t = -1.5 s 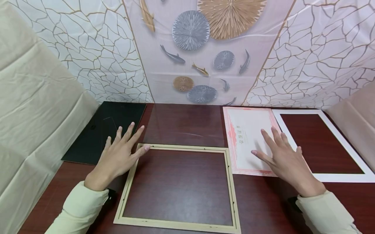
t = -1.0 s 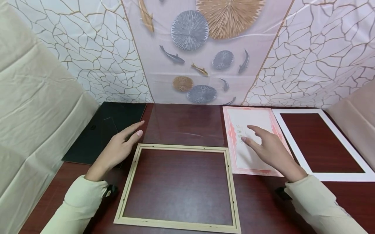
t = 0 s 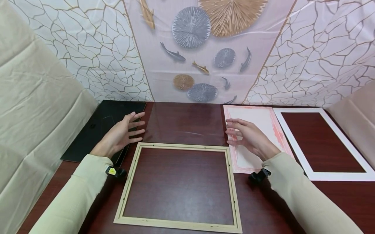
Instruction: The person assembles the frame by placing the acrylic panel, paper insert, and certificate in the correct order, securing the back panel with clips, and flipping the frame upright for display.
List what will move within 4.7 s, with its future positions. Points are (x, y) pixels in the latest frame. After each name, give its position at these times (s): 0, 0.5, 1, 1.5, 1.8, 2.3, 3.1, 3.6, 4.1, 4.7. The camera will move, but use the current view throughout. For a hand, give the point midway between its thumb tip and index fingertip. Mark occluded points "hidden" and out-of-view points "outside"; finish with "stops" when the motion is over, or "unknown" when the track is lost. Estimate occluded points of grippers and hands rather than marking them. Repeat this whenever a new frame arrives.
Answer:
clear acrylic panel: (185, 122) (185, 122) (185, 122) (185, 122) (185, 122) (185, 125) (186, 140) (185, 165) (181, 179) (181, 181)
left hand: (145, 113) (144, 112) (144, 113) (145, 113) (146, 115) (151, 121) (149, 136) (142, 159) (139, 174) (140, 175)
right hand: (230, 122) (229, 122) (226, 124) (224, 127) (226, 126) (228, 127) (234, 136) (236, 160) (232, 174) (230, 174)

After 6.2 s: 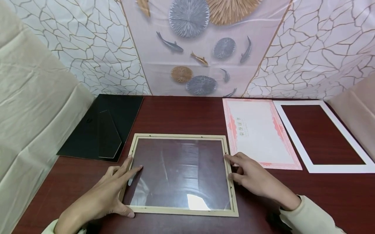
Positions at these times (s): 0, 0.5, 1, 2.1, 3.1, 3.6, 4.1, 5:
clear acrylic panel: (179, 170) (179, 153) (183, 143) stops
light wooden picture frame: (179, 170) (179, 153) (183, 144) stops
white paper mat border: (318, 133) (318, 133) (318, 133) (319, 133) (322, 132) (324, 134) (314, 133) (264, 131)
left hand: (145, 188) (145, 167) (146, 160) stops
right hand: (228, 165) (245, 157) (282, 146) (308, 149) (312, 147) (317, 150) (307, 158) (276, 170)

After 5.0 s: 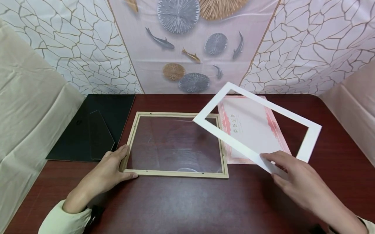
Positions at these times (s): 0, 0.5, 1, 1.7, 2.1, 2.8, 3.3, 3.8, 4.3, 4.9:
white paper mat border: (257, 127) (209, 131) (181, 139) (177, 140) stops
right hand: (269, 167) (232, 165) (209, 167) (204, 167) (203, 166) (203, 167) (215, 144) (218, 132) (219, 134) (253, 132)

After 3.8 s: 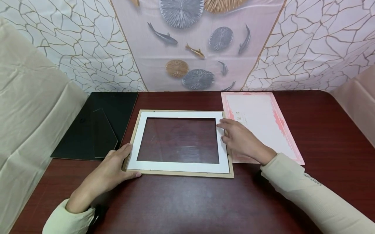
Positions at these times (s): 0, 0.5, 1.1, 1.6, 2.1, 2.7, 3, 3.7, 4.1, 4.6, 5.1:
right hand: (223, 131) (224, 133) (259, 130) (287, 128) (290, 126) (298, 123) unknown

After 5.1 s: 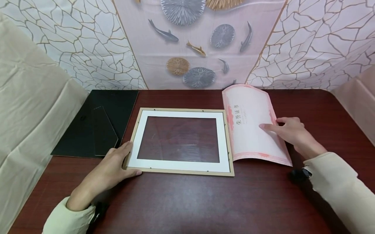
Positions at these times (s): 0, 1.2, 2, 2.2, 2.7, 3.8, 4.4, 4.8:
pink-bordered certificate: (255, 121) (256, 120) (257, 118) (253, 120) (206, 131) (208, 130) (216, 111) (220, 114)
right hand: (274, 121) (269, 116) (267, 120) (267, 123) (252, 132) (236, 122) (246, 99) (244, 95)

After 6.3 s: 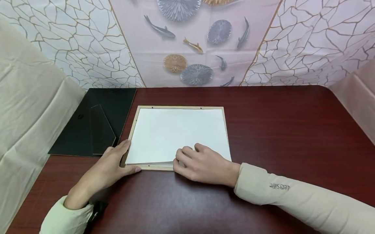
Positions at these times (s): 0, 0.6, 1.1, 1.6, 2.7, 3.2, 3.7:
light wooden picture frame: (179, 136) (181, 137) (186, 140) (193, 147) (198, 146) (208, 150) (208, 146)
pink-bordered certificate: (179, 135) (181, 137) (186, 140) (193, 147) (198, 146) (208, 150) (208, 146)
left hand: (141, 152) (143, 154) (150, 163) (156, 163) (162, 154) (178, 179) (184, 178)
right hand: (186, 158) (191, 157) (200, 163) (227, 162) (241, 141) (232, 125) (219, 120)

